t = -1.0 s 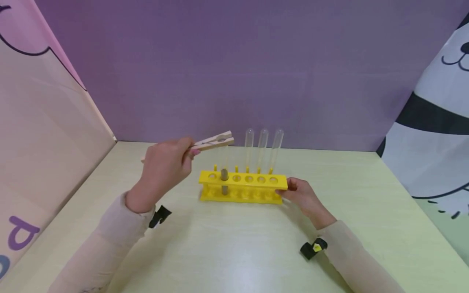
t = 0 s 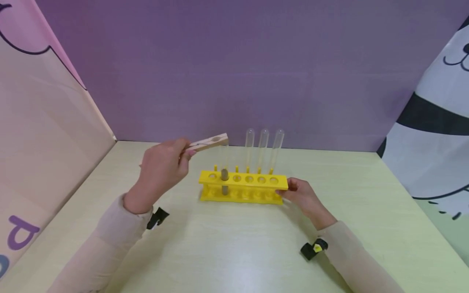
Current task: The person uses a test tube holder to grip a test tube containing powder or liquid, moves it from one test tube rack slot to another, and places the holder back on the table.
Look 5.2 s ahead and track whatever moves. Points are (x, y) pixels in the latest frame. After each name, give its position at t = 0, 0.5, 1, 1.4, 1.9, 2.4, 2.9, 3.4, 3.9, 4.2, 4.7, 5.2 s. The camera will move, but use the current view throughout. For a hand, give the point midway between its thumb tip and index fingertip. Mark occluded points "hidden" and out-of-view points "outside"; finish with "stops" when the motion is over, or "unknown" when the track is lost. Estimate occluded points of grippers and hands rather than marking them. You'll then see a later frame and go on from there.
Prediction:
wooden test tube holder: (195, 146) (190, 146) (185, 145) (182, 149) (180, 154) (179, 159) (180, 164) (181, 170) (182, 176) (185, 179) (187, 182) (189, 183)
left hand: (193, 152) (189, 150) (184, 148) (181, 152) (180, 156) (179, 160) (181, 166) (182, 173) (184, 179) (187, 182) (189, 186) (190, 186)

